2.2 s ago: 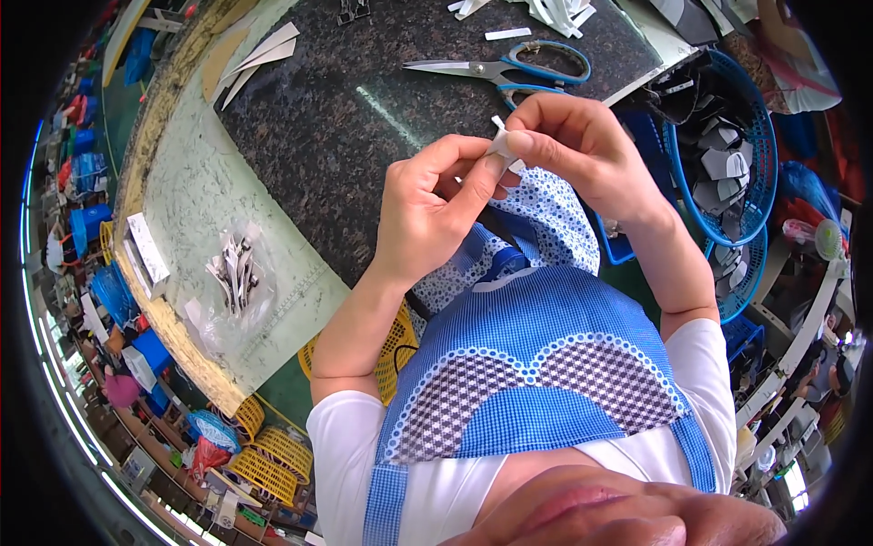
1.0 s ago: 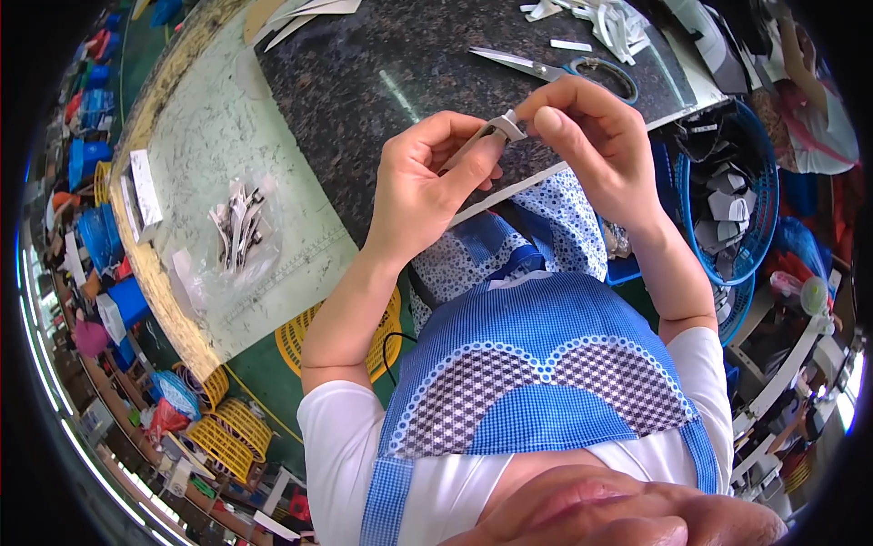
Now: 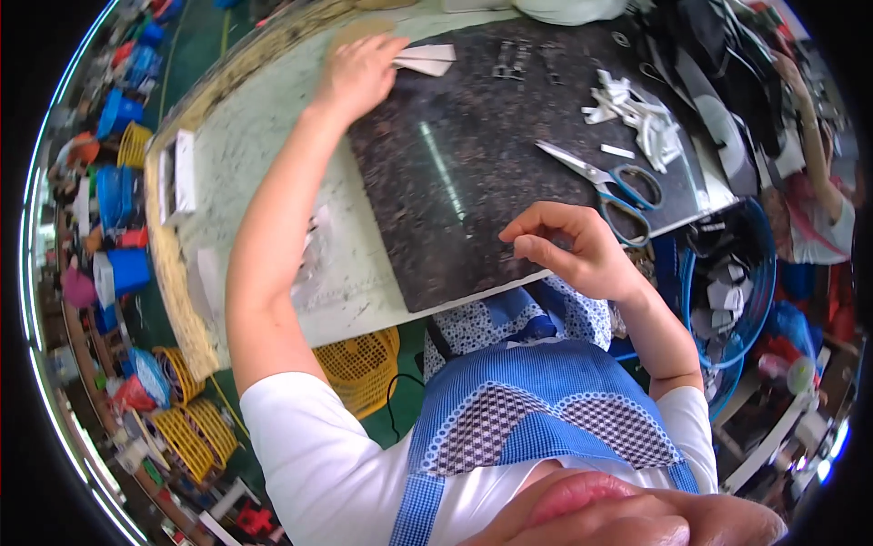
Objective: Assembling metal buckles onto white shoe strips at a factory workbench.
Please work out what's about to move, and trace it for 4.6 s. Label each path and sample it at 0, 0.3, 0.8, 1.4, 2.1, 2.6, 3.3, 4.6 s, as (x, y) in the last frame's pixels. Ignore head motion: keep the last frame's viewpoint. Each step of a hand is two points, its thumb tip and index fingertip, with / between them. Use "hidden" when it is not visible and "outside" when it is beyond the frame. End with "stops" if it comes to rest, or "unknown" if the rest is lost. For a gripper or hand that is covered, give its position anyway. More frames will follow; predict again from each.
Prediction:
white shoe strip with buckle attached: (321, 224) (309, 235) (291, 252) stops
long white shoe strip: (423, 53) (480, 111) (484, 122) (489, 137) (489, 137) (489, 137) (489, 137) (637, 201)
long white shoe strip: (426, 67) (482, 127) (488, 137) (497, 152) stops
dark metal buckle: (551, 61) (551, 61) (532, 130) (528, 216) (535, 186) (538, 194) (562, 219) (609, 232)
small white loop strip: (618, 152) (618, 152) (618, 152) (606, 145) (555, 208) (544, 191) (581, 215) (626, 224)
left hand: (391, 65)/(399, 45) (438, 126)/(444, 109) (543, 178)/(534, 134) (542, 230)/(545, 229) (539, 196)/(545, 182) (541, 200)/(545, 181) (574, 224)/(574, 222) (619, 203)/(625, 203)
right hand: (525, 243)/(514, 237) (590, 94)/(587, 85) (553, 134)/(555, 122) (621, 152)/(628, 148) (578, 210)/(580, 197) (570, 197)/(571, 188) (604, 223)/(594, 207) (641, 232)/(641, 224)

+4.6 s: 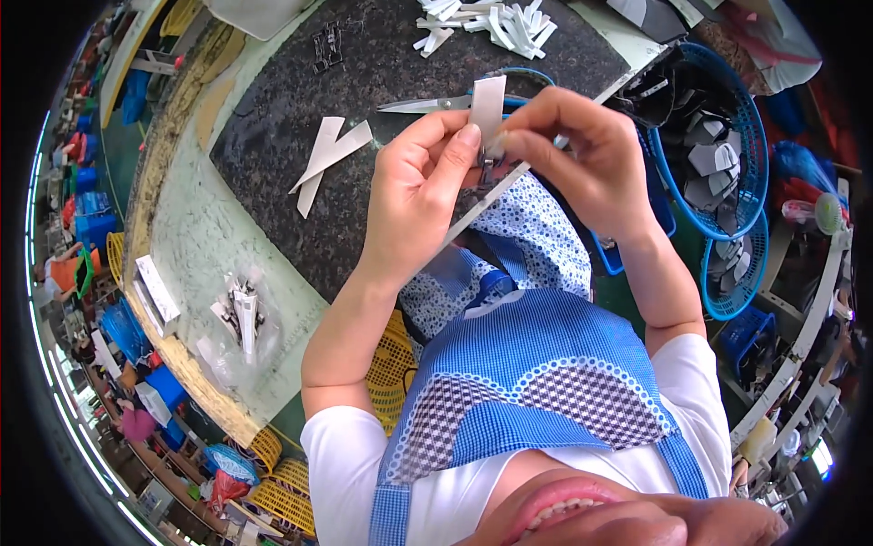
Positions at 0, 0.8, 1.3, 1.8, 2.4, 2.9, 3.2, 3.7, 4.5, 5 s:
long white shoe strip: (487, 116) (530, 156) (526, 177) (528, 161) (515, 178) (432, 213) (351, 214) (348, 122) (349, 152) (505, 123)
dark metal buckle: (488, 164) hidden hidden (528, 162) (514, 187) (439, 217) (391, 210) (368, 141) (406, 152) (439, 162)
small white loop strip: hidden hidden hidden hidden hidden hidden (443, 39) (407, 107) (415, 139) (518, 144)
left hand: (471, 129)/(492, 122) (520, 164)/(525, 153) (517, 172)/(519, 168) (529, 174)/(525, 171) (516, 197)/(508, 181) (402, 217)/(403, 213) (392, 210)/(383, 199) (384, 148)/(372, 119) (418, 157)/(389, 111) (502, 159)/(501, 146)
right hand: (514, 147)/(514, 137) (545, 146)/(534, 142) (556, 155)/(548, 153) (569, 148)/(561, 145) (558, 172)/(555, 167) (490, 212)/(476, 206) (446, 32)/(464, 24) (437, 105)/(431, 89) (426, 144)/(415, 135) (545, 135)/(516, 140)

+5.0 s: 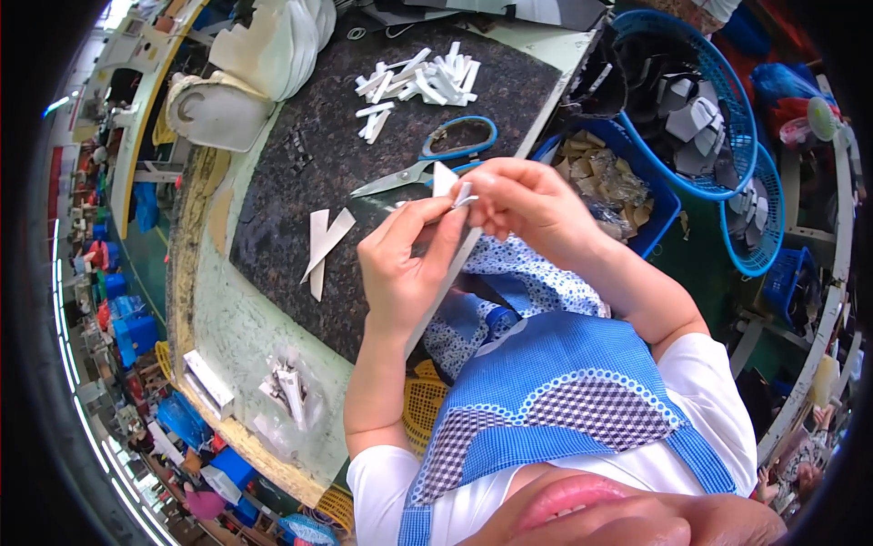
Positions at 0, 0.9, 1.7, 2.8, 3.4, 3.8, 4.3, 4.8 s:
long white shoe strip: (443, 184) (443, 205) (430, 237) (431, 256) (364, 302) (321, 357) (291, 398) (291, 398)
long white shoe strip: (330, 240) (330, 240) (330, 240) (330, 240) (330, 240) (330, 240) (377, 241) (353, 243)
dark metal buckle: (400, 237) (455, 238) hidden (427, 258) hidden hidden hidden hidden
dark metal buckle: (303, 147) (303, 147) (303, 147) (303, 147) (303, 147) (303, 147) (310, 137) (350, 277)
small white loop strip: (464, 197) (458, 217) hidden hidden hidden hidden hidden hidden
left hand: (455, 215)/(451, 204) (445, 230)/(446, 206) (432, 236)/(433, 228) (428, 271)/(430, 243) (369, 311)/(362, 308) (295, 329)/(277, 318) (386, 270)/(369, 258) (333, 255)/(343, 248)
right hand: (481, 181)/(461, 194) (470, 214)/(463, 205) (443, 242)/(446, 232) (444, 236)/(440, 230) (389, 279)/(384, 275) (416, 293)/(409, 288) (308, 139)/(324, 120) (399, 206)/(396, 194)

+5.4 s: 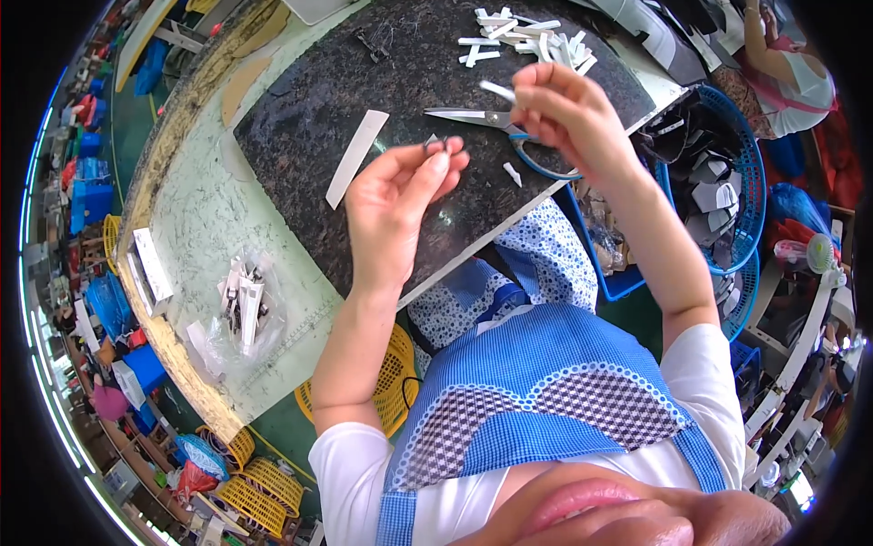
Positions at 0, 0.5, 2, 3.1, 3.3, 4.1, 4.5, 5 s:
long white shoe strip: hidden hidden (508, 175) (511, 209) (513, 200) (507, 207) (471, 203) (407, 153)
dark metal buckle: (434, 143) hidden (515, 215) (520, 207) (521, 205) (523, 215) (479, 214) (426, 197)
small white loop strip: (499, 91) (476, 142) (515, 190) hidden hidden hidden hidden hidden
left hand: (441, 160)/(447, 147) (473, 159)/(473, 141) (506, 189)/(521, 187) (516, 219)/(514, 213) (517, 210)/(517, 204) (505, 232)/(496, 217) (444, 211)/(436, 213) (421, 173)/(409, 151)
right hand: (525, 93)/(517, 87) (505, 147)/(491, 136) (523, 185)/(521, 179) (535, 198)/(530, 189) (547, 187)/(543, 175) (549, 210)/(543, 186) (512, 215)/(503, 205) (477, 62)/(477, 47)

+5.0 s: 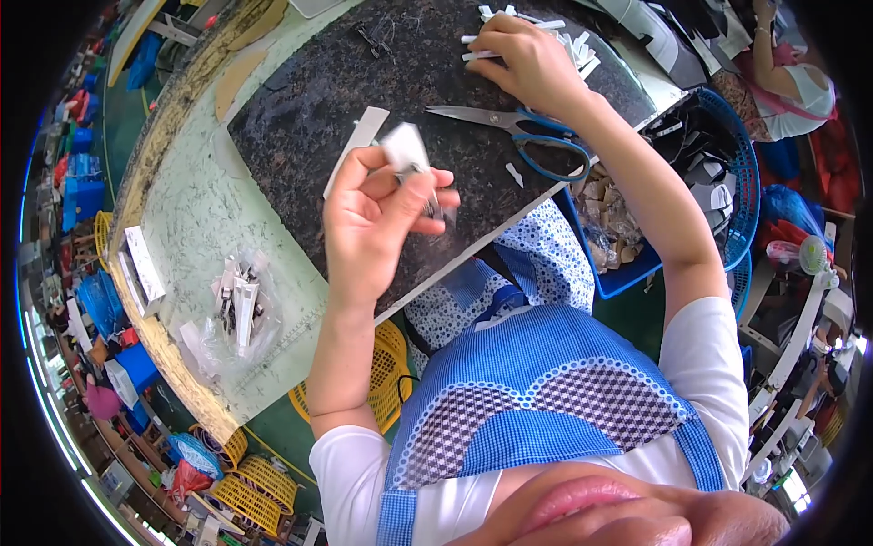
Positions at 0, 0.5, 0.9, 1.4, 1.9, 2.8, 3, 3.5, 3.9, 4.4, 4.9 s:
long white shoe strip: (408, 153) (441, 134) (452, 145) (456, 150) (571, 165) (562, 173) (562, 171) (571, 169) (569, 165) (566, 184) (534, 219)
dark metal buckle: (428, 199) (445, 151) (453, 155) (453, 165) hidden hidden hidden (559, 198) hidden hidden hidden
small white loop strip: (482, 56) (467, 152) (460, 165) (461, 162) (500, 173) (563, 193) (564, 193) (568, 191) (564, 176) hidden hidden
left hand: (423, 174)/(409, 151) (462, 167)/(443, 123) (462, 170)/(450, 123) (467, 180)/(454, 132) (527, 191)/(527, 158) (556, 208)/(550, 195) (556, 209)/(551, 194) (553, 188)/(552, 159) (573, 194)/(562, 170) (553, 190)/(550, 176) (525, 208)/(536, 205)
right hand: (478, 60)/(478, 45) (499, 175)/(493, 162) (486, 181)/(484, 168) (481, 176)/(484, 159) (556, 195)/(573, 193) (596, 203)/(582, 183) (590, 203)/(579, 186) (584, 195)/(578, 183) (574, 183)/(577, 169) (581, 178)/(562, 174) (555, 202)/(546, 192)

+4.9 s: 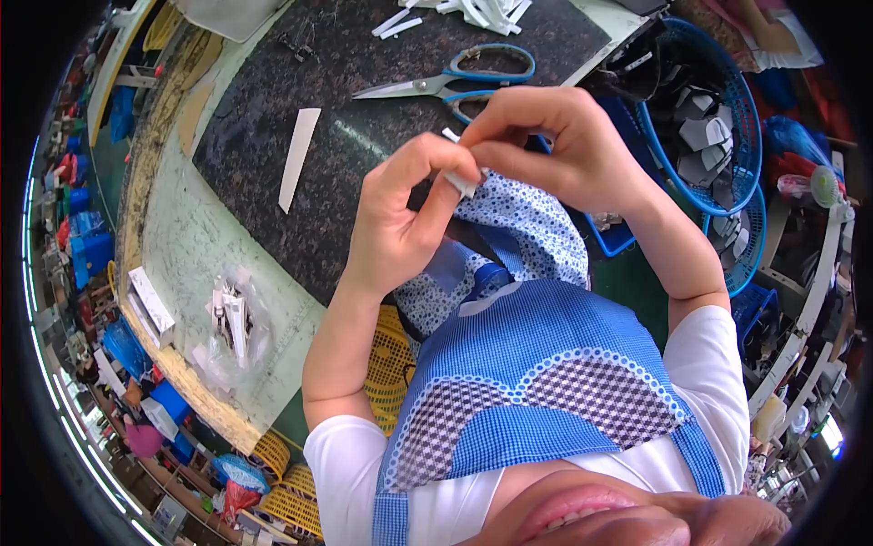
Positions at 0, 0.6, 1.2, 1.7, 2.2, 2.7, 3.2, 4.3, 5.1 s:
long white shoe strip: (462, 180) (420, 156) (220, 290) (233, 324) stops
long white shoe strip: (297, 157) (297, 157) (297, 157) (292, 152) (305, 162) (305, 162) (305, 162) (305, 162) (401, 133)
dark metal buckle: (292, 49) (292, 49) (292, 49) (292, 49) (286, 140) (316, 175) (354, 127) hidden (418, 166)
small white loop strip: hidden hidden hidden hidden (364, 34) (406, 28) (358, 115) (394, 161) (404, 144)
left hand: (460, 172)/(471, 166) (430, 177)/(436, 161) (241, 280)/(230, 279) (303, 179)/(297, 170) (295, 165)/(266, 124) (321, 170)/(347, 162) (368, 137)/(370, 116) (421, 174)/(420, 162) (408, 148)/(426, 143)
right hand: (489, 157)/(480, 149) (459, 137)/(448, 122) (358, 224)/(343, 210) (397, 52)/(397, 46) (294, 130)/(326, 132) (433, 28)/(443, 21) (417, 109)/(417, 97) (427, 154)/(424, 147) (436, 140)/(433, 130)

